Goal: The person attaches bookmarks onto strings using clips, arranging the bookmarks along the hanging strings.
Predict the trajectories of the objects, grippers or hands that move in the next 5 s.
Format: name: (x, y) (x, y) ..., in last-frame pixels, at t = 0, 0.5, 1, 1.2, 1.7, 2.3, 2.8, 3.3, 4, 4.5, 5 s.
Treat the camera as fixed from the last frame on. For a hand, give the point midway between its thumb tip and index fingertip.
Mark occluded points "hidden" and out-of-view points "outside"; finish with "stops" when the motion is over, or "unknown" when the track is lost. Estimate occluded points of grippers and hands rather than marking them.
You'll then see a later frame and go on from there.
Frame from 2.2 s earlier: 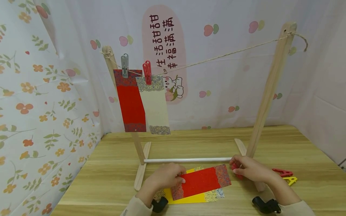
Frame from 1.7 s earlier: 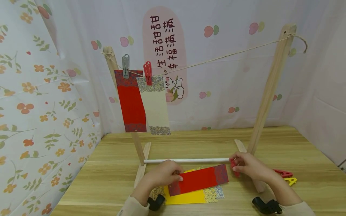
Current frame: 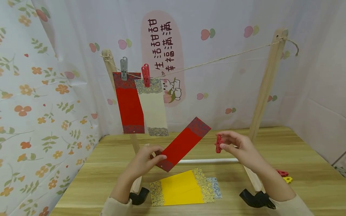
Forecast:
red bookmark with lace ends: (183, 144) (180, 138) (176, 130) (174, 127) (171, 119) (171, 112) (171, 109) stops
red plastic clip: (218, 144) (210, 128) (201, 113) (196, 106) (186, 87) (178, 70) (175, 64) (173, 67) (173, 70) (172, 72) (173, 75)
left hand: (169, 159) (168, 154) (164, 147) (163, 145) (163, 140) (165, 133) (170, 130) (172, 130) (172, 128) (172, 130) (169, 135)
right hand: (220, 140) (212, 124) (202, 109) (197, 103) (189, 84) (182, 65) (177, 58) (175, 61) (173, 64) (170, 66) (173, 68)

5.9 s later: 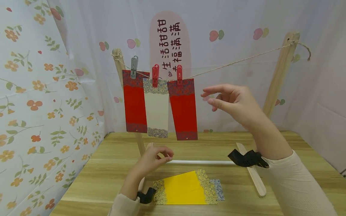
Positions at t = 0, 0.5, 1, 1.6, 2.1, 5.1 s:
red plastic clip: hidden (283, 179) (283, 179) (283, 179) (283, 179) (274, 177)
left hand: (175, 158) (182, 176) (184, 182) (182, 182) (184, 187) (179, 183)
right hand: (208, 96) (230, 128) (252, 143) (270, 152) (277, 159) (275, 175)

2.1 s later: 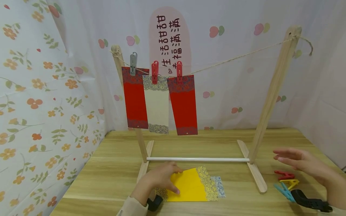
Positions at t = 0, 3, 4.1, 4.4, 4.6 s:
red plastic clip: (285, 175) (275, 173) (280, 167) (280, 167) (277, 166)
left hand: (184, 184) (180, 180) (181, 175) stops
right hand: (278, 155) (276, 171) (275, 160) stops

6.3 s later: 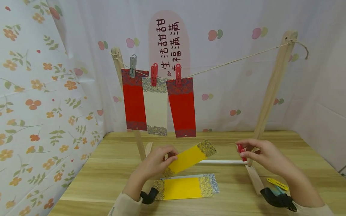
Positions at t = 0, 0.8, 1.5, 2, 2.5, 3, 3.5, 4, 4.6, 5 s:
yellow bookmark with lace ends: (188, 158) (190, 141) (193, 126) (196, 120) (198, 116) (199, 110) (201, 108) stops
red plastic clip: (242, 152) (235, 132) (225, 112) (222, 98) (217, 83) (211, 67) (210, 59) (208, 65) (207, 70) (207, 72)
left hand: (180, 159) (182, 145) (183, 134) (188, 130) (190, 126) (192, 120) (194, 118) stops
right hand: (241, 149) (234, 130) (227, 110) (225, 95) (222, 79) (215, 59) (212, 49) (209, 56) (206, 63) (206, 64)

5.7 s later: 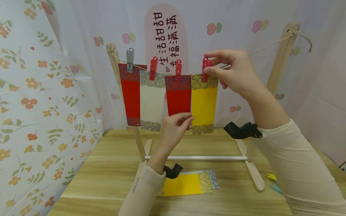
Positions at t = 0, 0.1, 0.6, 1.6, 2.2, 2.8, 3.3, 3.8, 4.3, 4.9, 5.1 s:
yellow plastic clip: (272, 177) (272, 177) (272, 177) (272, 177) (272, 177) (272, 177) (276, 174) (275, 175) (272, 176) (271, 170) (272, 169)
left hand: (196, 118) (195, 119) (194, 134) (183, 170) (181, 183) (181, 186) (180, 188) (180, 188) (180, 187) (179, 182) (179, 181)
right hand: (206, 62) (208, 61) (222, 66) (267, 129) (277, 149) (277, 167) (274, 174) (277, 178) (275, 178) (269, 168) (269, 168)

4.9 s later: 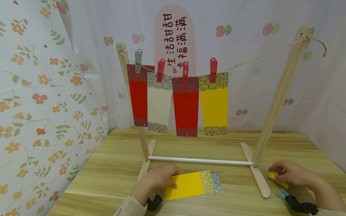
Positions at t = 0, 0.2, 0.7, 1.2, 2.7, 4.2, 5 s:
yellow bookmark with lace ends: (185, 185) (186, 185) (188, 184) (189, 181) (211, 148) (234, 115) (238, 108)
yellow plastic clip: (278, 179) (279, 179) (276, 174) (275, 170) (265, 150) (264, 88) (257, 55)
left hand: (181, 184) (182, 183) (183, 182) (184, 178) (201, 151) (225, 126) (228, 121)
right hand: (274, 175) (275, 176) (273, 170) (272, 167) (269, 147) (273, 84) (266, 47)

